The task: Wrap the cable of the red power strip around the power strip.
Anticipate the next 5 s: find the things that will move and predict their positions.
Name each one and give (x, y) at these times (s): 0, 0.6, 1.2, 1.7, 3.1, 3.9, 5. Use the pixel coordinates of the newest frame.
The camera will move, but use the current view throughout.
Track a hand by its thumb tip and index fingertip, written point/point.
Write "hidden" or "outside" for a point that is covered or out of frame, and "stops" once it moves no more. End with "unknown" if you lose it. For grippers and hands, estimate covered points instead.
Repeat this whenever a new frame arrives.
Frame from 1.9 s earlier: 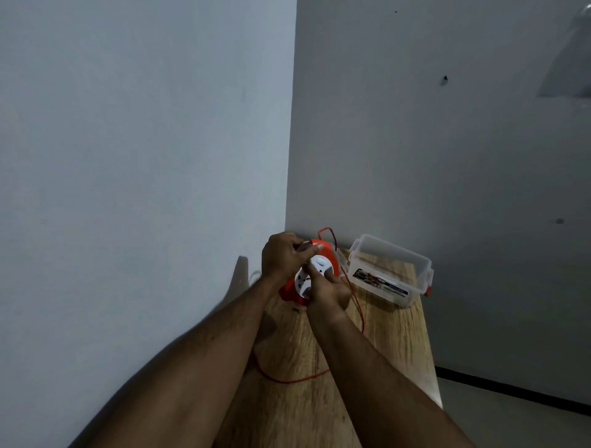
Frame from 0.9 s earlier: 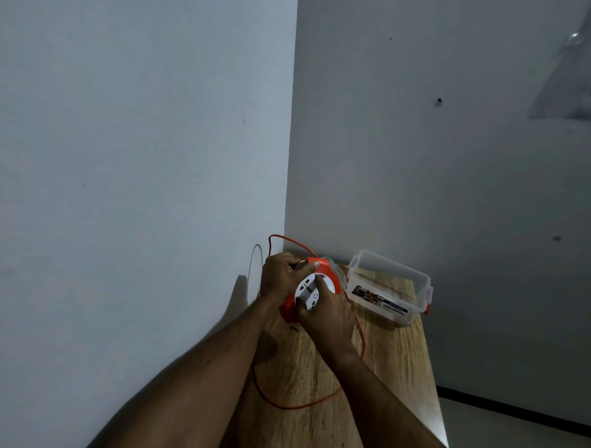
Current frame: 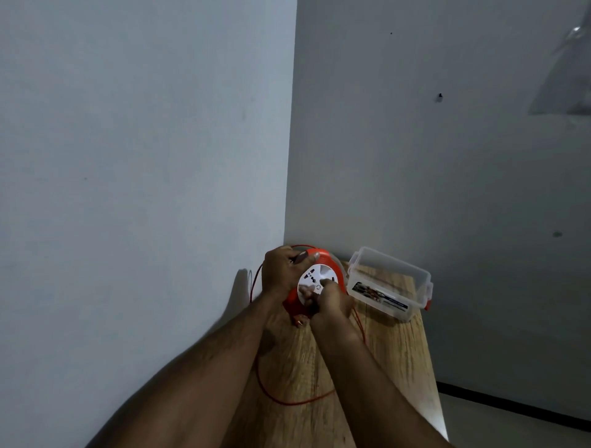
left hand: (314, 254)/(302, 264) (316, 253)/(306, 259) (324, 249)/(312, 255) (315, 249)/(304, 256) (311, 246)/(303, 254) (317, 254)/(307, 263) (317, 251)/(308, 254)

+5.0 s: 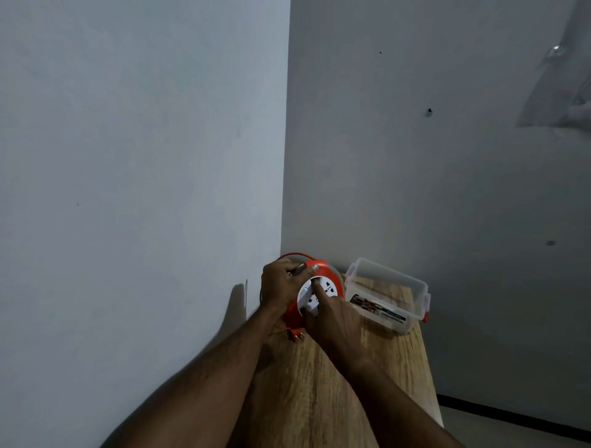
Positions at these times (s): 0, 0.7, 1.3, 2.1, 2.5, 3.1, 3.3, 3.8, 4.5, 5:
left hand: (313, 265)/(304, 268) (318, 267)/(307, 271) (303, 261)/(295, 273) (315, 267)/(304, 275) (323, 271)/(312, 272) (311, 263)/(303, 274) (317, 265)/(307, 274) (313, 264)/(304, 267) (303, 260)/(295, 267) (311, 262)/(303, 262)
right hand: (299, 306)/(315, 275) (312, 285)/(318, 295) (305, 305)/(314, 277) (311, 328)/(303, 288) (318, 295)/(326, 300) (314, 318)/(308, 279) (309, 315)/(309, 277) (302, 293)/(325, 284) (299, 316)/(304, 278) (299, 301)/(315, 276)

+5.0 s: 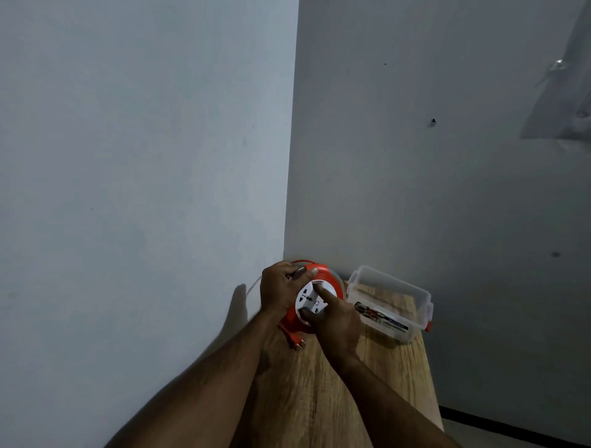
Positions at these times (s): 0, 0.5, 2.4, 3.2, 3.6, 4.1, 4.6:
left hand: (314, 269)/(306, 268) (316, 267)/(308, 267) (318, 272)/(307, 271) (316, 271)/(305, 273) (323, 271)/(308, 275) (328, 277)/(314, 273) (316, 265)/(303, 275)
right hand: (301, 307)/(318, 282) (311, 281)/(314, 298) (309, 287)/(310, 298) (297, 310)/(313, 280) (295, 307)/(318, 286) (329, 284)/(316, 298) (301, 308)/(320, 284)

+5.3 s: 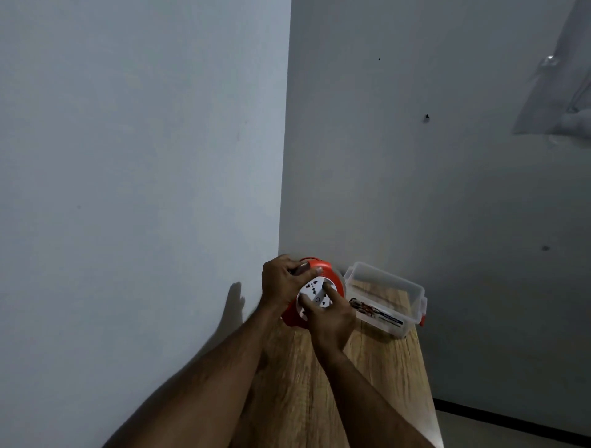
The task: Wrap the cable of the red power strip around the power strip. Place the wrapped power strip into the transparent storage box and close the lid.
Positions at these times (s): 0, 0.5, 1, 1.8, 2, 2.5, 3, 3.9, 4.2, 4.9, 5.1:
red and white power strip reel: (315, 294) (315, 293) (317, 288) (288, 355) (279, 378) (270, 404) (266, 407) (270, 408) stops
left hand: (320, 266)/(307, 270) (321, 265)/(308, 264) (308, 258)/(300, 269) (267, 328)/(269, 337) (257, 349)/(256, 355) (250, 378)/(247, 370) (246, 382)/(245, 375) (311, 310)/(306, 298) (331, 283)/(327, 277) (350, 269)/(355, 272) (351, 272)/(352, 267)

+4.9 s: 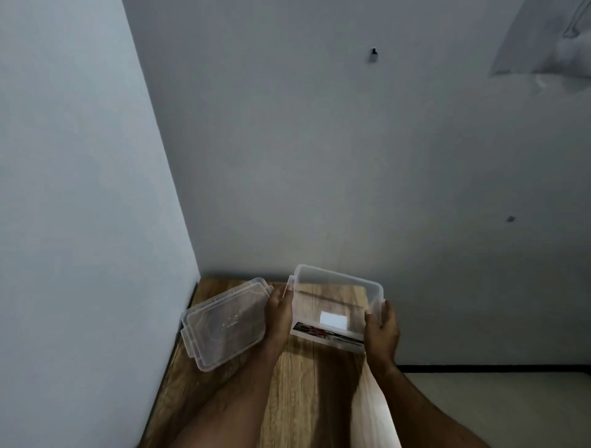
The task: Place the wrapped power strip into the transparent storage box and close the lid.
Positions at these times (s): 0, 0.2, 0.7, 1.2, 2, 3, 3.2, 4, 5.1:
transparent storage box: (335, 309) (335, 308) (332, 328) (331, 414) outside outside stops
left hand: (291, 286)/(297, 289) (292, 288)/(294, 281) (286, 313)/(282, 296) (273, 393)/(266, 368) outside outside outside outside outside/(275, 441)
right hand: (368, 314)/(385, 302) (373, 329)/(384, 305) (380, 347)/(389, 318) (391, 429)/(401, 383) outside outside outside outside outside/(360, 423)

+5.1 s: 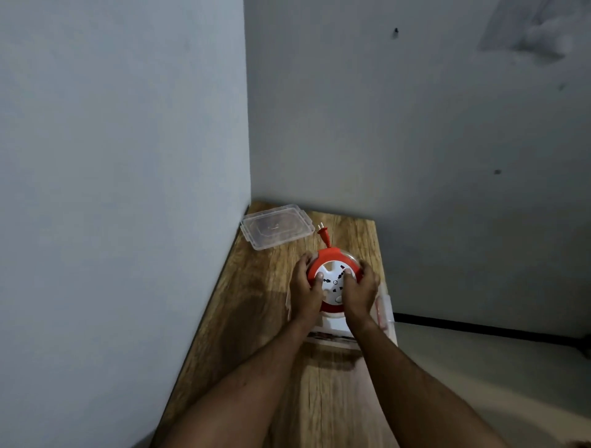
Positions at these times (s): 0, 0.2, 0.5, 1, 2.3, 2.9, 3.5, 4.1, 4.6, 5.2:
red and white power strip reel: (334, 282) (343, 295) (342, 301) (333, 308) (314, 301) (300, 294) (293, 284) stops
left hand: (320, 273)/(310, 253) (329, 285)/(320, 264) (329, 291)/(321, 276) (326, 299)/(303, 291) (307, 289)/(289, 277) (296, 289)/(282, 281) (279, 267)/(264, 254) (273, 259)/(258, 248) (256, 217)/(240, 219) (259, 221)/(251, 229)
right hand: (348, 269)/(360, 260) (357, 285)/(366, 276) (356, 291)/(363, 279) (343, 299)/(342, 278) (312, 293)/(317, 274) (303, 283)/(304, 266) (295, 274)/(293, 257) (293, 269)/(291, 252) (299, 220)/(300, 212) (297, 219)/(301, 217)

